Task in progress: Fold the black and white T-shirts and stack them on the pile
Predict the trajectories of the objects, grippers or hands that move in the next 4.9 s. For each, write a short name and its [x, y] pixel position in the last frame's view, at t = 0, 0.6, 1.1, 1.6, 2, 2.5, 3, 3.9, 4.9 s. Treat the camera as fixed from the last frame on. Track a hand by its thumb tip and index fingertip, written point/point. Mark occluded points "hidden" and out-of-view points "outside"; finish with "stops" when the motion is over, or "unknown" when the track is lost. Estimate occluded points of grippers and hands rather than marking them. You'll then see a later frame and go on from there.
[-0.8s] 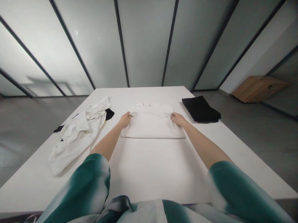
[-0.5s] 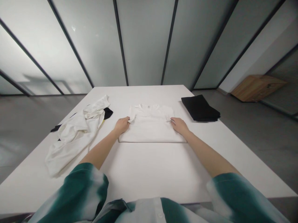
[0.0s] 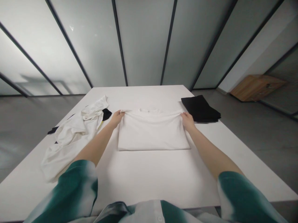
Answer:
white T-shirt: [152, 130] [152, 126] [151, 124] [152, 123] [153, 125] [153, 123] [153, 106] [151, 114] [149, 118]
left hand: [125, 112]/[126, 113] [127, 109]/[126, 106] [142, 120]/[140, 114] [147, 121]/[142, 118] [141, 118]/[137, 116] [141, 112]/[137, 108] [137, 86]/[139, 88] [146, 123]/[144, 117] [141, 121]/[141, 118]
right hand: [180, 114]/[180, 115] [175, 112]/[177, 108] [152, 135]/[152, 129] [163, 116]/[164, 111] [169, 120]/[172, 121] [172, 117]/[171, 116] [175, 94]/[175, 92] [161, 120]/[161, 116] [158, 123]/[157, 121]

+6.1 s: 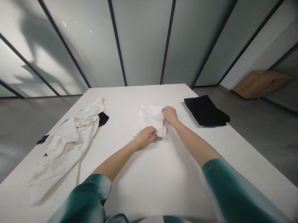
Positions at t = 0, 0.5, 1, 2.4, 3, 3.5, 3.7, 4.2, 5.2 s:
left hand: [155, 135]/[158, 134] [161, 142]/[165, 134] [148, 137]/[150, 135] [147, 139]/[149, 135] [143, 137]/[146, 132] [144, 116]/[143, 116] [145, 114]/[144, 114] [152, 128]/[150, 121] [153, 133]/[151, 125]
right hand: [163, 110]/[162, 111] [159, 108]/[161, 105] [164, 126]/[164, 121] [159, 142]/[158, 136] [165, 132]/[161, 128] [168, 115]/[166, 116] [165, 113]/[165, 115] [158, 123]/[158, 118] [149, 122]/[148, 118]

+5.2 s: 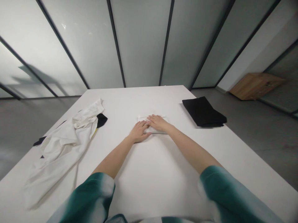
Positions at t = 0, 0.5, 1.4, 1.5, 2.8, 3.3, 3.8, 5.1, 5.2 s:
white T-shirt: [153, 126] [156, 124] [152, 124] [152, 124] [214, 109] [222, 88] hidden [207, 109] [207, 109]
left hand: [151, 134]/[150, 126] [148, 127]/[147, 120] [138, 119]/[137, 117] [138, 119]/[137, 117] [135, 118]/[134, 116] [136, 119]/[134, 116] [138, 120]/[135, 116] [137, 122]/[136, 118] [137, 124]/[137, 120]
right hand: [147, 123]/[146, 119] [168, 116]/[168, 114] [163, 125]/[165, 123] [163, 126]/[164, 121] [220, 109]/[224, 105] [225, 95]/[229, 90] unknown

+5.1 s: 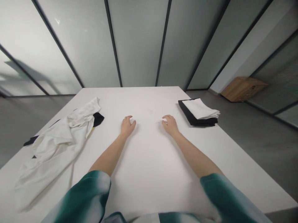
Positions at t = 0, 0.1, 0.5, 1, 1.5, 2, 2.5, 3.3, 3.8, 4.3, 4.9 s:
white T-shirt: [60, 142] [60, 142] [60, 142] [60, 142] [60, 142] [60, 142] [60, 142] [60, 142] [56, 140] [78, 130] [131, 126]
right hand: [164, 121]/[162, 119] [162, 122]/[159, 120] [159, 125]/[161, 118] [156, 126]/[160, 118] [156, 125]/[160, 118] stops

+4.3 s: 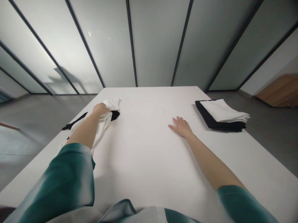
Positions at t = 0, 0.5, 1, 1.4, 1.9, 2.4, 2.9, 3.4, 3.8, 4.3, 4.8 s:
white T-shirt: [99, 121] [143, 120] [156, 131] [157, 128] [155, 129] [156, 118] [154, 123] [153, 116] [153, 115] [159, 116] [160, 117]
left hand: [111, 108]/[106, 107] [152, 99]/[153, 99] [166, 122]/[167, 120] [156, 108]/[159, 109] [156, 107]/[158, 110] [134, 103]/[134, 102] [134, 109]/[131, 113] [146, 114]/[140, 105] [143, 120]/[141, 116] [146, 122]/[142, 116] [145, 127]/[140, 117]
right hand: [169, 126]/[173, 119] [170, 124]/[176, 116] [171, 118]/[171, 115] [189, 112]/[179, 116] [178, 116]/[175, 115] [186, 104]/[188, 103] [194, 108]/[198, 110] [168, 120]/[166, 112] [146, 136]/[147, 128] [178, 116]/[179, 111] [171, 134]/[170, 123]

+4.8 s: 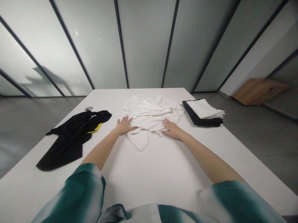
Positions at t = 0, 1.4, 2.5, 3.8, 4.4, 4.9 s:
white T-shirt: [151, 116] [152, 117] [151, 114] [152, 114] [152, 122] [152, 125]
left hand: [137, 127]/[132, 118] [131, 124]/[125, 119] [129, 123]/[129, 122] [131, 124]/[130, 129] [138, 123]/[137, 118] [140, 120]/[134, 120]
right hand: [162, 132]/[161, 123] [167, 128]/[169, 122] [172, 126]/[168, 122] [173, 123]/[172, 126] [165, 123]/[167, 119] [167, 123]/[168, 122]

